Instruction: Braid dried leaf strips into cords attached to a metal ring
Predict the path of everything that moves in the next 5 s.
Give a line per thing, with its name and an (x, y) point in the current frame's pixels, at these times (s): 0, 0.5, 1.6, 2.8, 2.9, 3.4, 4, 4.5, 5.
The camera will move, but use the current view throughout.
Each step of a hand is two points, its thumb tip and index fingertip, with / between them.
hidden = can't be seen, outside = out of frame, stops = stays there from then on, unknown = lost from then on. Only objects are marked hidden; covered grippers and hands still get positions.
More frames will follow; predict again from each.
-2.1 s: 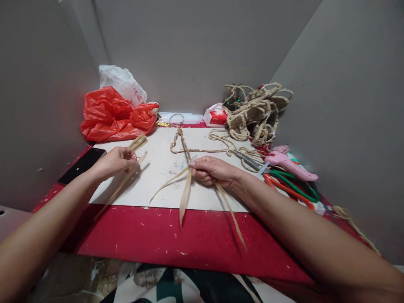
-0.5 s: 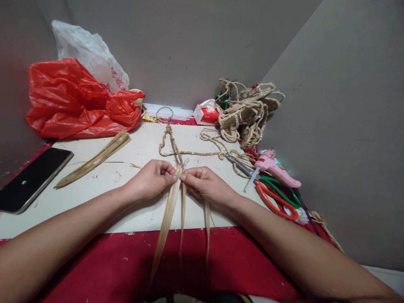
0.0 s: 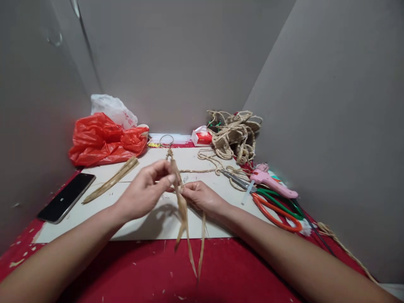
dried leaf strip: (182, 209) outside (105, 194) stops
left hand: (184, 179)/(177, 183) (51, 126)/(50, 112) (172, 189)/(170, 188) (175, 187)/(176, 188) (175, 188)/(178, 190) (174, 191)/(170, 196) (176, 199)/(176, 203) (185, 211)/(184, 197) (180, 191)/(178, 202)
right hand: (177, 191)/(183, 200) (177, 194)/(186, 202) (179, 185)/(177, 195) (179, 183)/(178, 197) (179, 183)/(177, 197) (178, 187)/(184, 199) (176, 195)/(182, 204) (178, 199)/(183, 202) (178, 197)/(176, 197)

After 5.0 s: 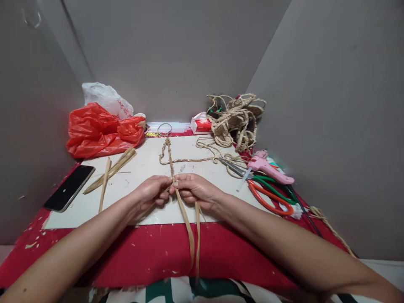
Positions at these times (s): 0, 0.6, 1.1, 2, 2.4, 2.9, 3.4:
left hand: (175, 180)/(173, 190) (178, 184)/(179, 197) (176, 183)/(173, 191) (182, 187)/(179, 195) (180, 182)/(178, 190) (174, 188)/(177, 195) (168, 210)/(173, 205)
right hand: (173, 186)/(171, 186) (175, 187)/(173, 170) (179, 186)/(177, 190) (179, 206)/(179, 207) (179, 173)/(180, 179) (171, 182)/(182, 191) (172, 188)/(180, 195)

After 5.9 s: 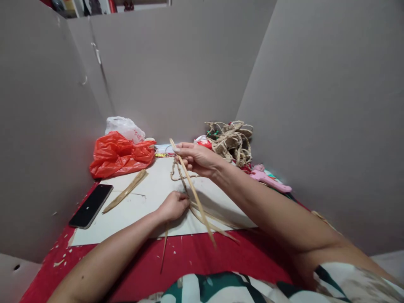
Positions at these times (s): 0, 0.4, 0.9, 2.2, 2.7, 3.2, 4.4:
dried leaf strip: (193, 191) (213, 235) (210, 255) (220, 235) (219, 231) (219, 227) (147, 213)
left hand: (191, 203)/(189, 209) (194, 200)/(191, 209) (192, 193)/(191, 200) stops
right hand: (174, 150)/(178, 151) (197, 204)/(199, 200) (191, 222)/(200, 226) (212, 185)/(214, 192) unknown

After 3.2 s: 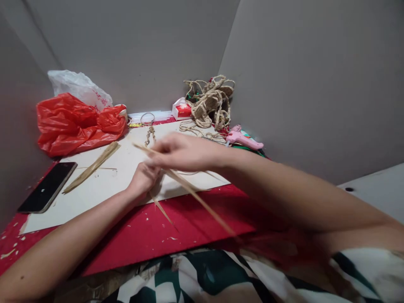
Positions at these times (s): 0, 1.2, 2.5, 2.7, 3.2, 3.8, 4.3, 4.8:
dried leaf strip: (188, 190) (111, 177) stops
right hand: (144, 166)/(155, 174) (170, 165)/(174, 172) (157, 162)/(167, 173) (160, 163)/(168, 177) (163, 169)/(164, 178) (163, 172)/(165, 176) (166, 172)/(169, 179) (181, 168)/(183, 176)

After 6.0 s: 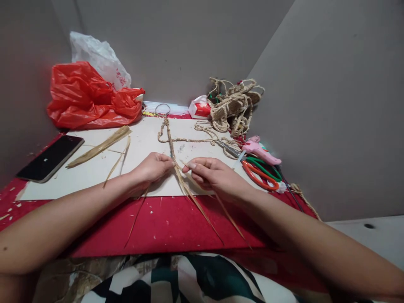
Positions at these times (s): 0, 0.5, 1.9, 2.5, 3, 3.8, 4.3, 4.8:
braided leaf cord: (171, 146) (176, 143) (176, 143) (177, 141) (176, 140) (178, 141) (182, 141) (184, 140)
thin dried leaf strip: (216, 197) (203, 184) hidden hidden hidden hidden hidden hidden
left hand: (179, 164)/(173, 172) (182, 164)/(179, 171) (185, 167)/(184, 171) (184, 163)/(184, 163) (181, 165)/(178, 161) (180, 175)/(182, 176) (184, 168)/(181, 172) (190, 162)/(180, 171)
right hand: (189, 165)/(189, 176) (190, 169)/(190, 174) (179, 169)/(179, 183) (183, 157)/(183, 166) (177, 164)/(182, 171) (175, 169)/(185, 171) (179, 168)/(183, 172) (186, 168)/(184, 176)

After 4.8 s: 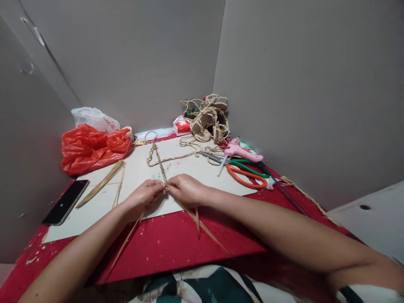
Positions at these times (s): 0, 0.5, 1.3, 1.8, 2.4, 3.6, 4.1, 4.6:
left hand: (168, 184)/(162, 193) (171, 186)/(168, 195) (167, 187)/(162, 193) (166, 193)/(165, 198) (175, 202)/(174, 198) (167, 189)/(162, 197) stops
right hand: (168, 189)/(170, 196) (173, 191)/(174, 200) (163, 180)/(168, 191) (163, 190)/(170, 195) (165, 196)/(166, 197) (165, 199)/(172, 200) (164, 197)/(170, 194) (168, 193)/(170, 196)

